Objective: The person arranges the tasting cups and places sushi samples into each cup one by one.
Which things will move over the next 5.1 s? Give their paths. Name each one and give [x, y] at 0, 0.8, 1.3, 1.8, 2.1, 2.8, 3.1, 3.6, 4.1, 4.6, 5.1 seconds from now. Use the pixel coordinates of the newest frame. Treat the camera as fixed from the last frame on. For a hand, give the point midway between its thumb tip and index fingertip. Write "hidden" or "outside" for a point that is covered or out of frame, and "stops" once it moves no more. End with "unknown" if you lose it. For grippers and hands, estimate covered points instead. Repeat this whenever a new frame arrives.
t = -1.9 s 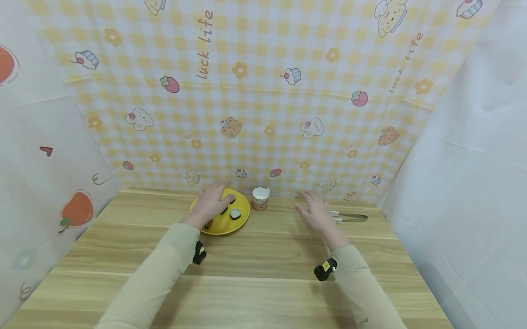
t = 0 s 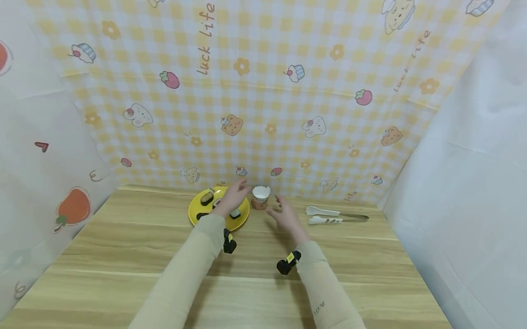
left hand: [245, 183] [248, 187] [251, 190] [254, 192] [255, 193] [255, 192] [254, 194] [256, 194] [259, 194] [257, 197] [256, 201]

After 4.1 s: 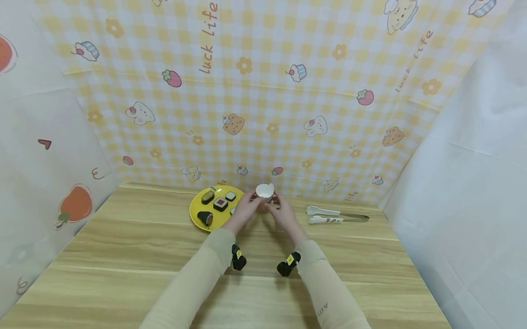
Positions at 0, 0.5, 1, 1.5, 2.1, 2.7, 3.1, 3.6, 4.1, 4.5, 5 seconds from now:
stack of paper tasting cups: [264, 196] [265, 198] [263, 199] [260, 204] [255, 213] [252, 221] [250, 224] [250, 227] stops
tan patterned paper cup: [265, 191] [266, 192] [264, 194] [260, 199] [256, 208] [253, 217] [251, 222] stops
left hand: [260, 193] [258, 196] [257, 200] [256, 204] [252, 213] [248, 222] [246, 225] stops
right hand: [266, 196] [266, 198] [266, 200] [264, 206] [262, 215] [260, 219] stops

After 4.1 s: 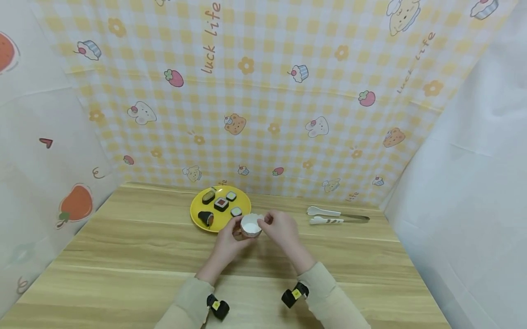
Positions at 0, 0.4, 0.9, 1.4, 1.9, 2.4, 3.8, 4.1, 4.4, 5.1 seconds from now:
tan patterned paper cup: [251, 225] [251, 225] [252, 224] [254, 221] [256, 215] [260, 208] [269, 208] [268, 211] [268, 214] [268, 216]
right hand: [259, 224] [260, 224] [260, 223] [262, 220] [264, 213] [270, 208] [279, 211] [277, 213] [276, 214] [278, 218]

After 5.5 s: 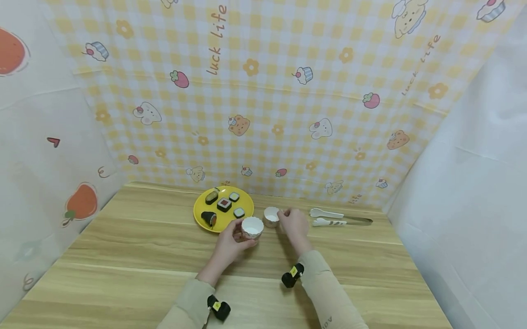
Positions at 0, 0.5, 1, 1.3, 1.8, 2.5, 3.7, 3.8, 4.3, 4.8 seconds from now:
right hand: [278, 216] [278, 213] [271, 214] [265, 217] [260, 225] [257, 234] [260, 240] stops

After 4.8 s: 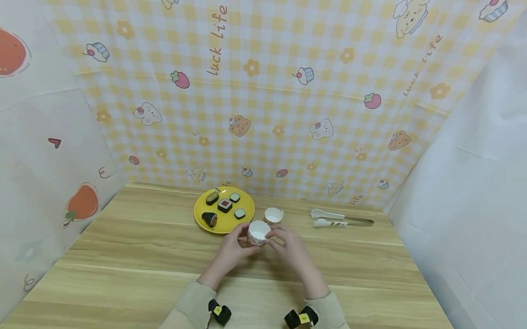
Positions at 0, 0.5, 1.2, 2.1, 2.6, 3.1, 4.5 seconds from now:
white patterned paper cup: [259, 231] [262, 229] [272, 220] [289, 219] [296, 217] stops
right hand: [262, 241] [265, 239] [274, 233] [291, 228] [298, 225] stops

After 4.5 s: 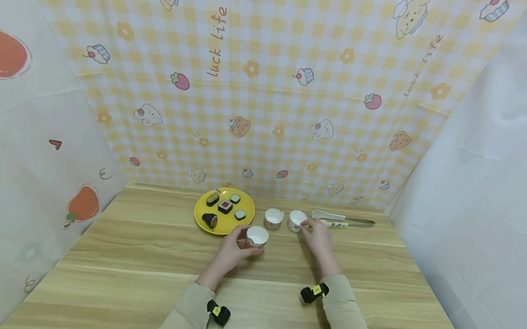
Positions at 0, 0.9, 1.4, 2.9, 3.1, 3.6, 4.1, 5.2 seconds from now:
right hand: [297, 227] [299, 227] [299, 227] [286, 231] [282, 234] [271, 242] [265, 246] [266, 252]

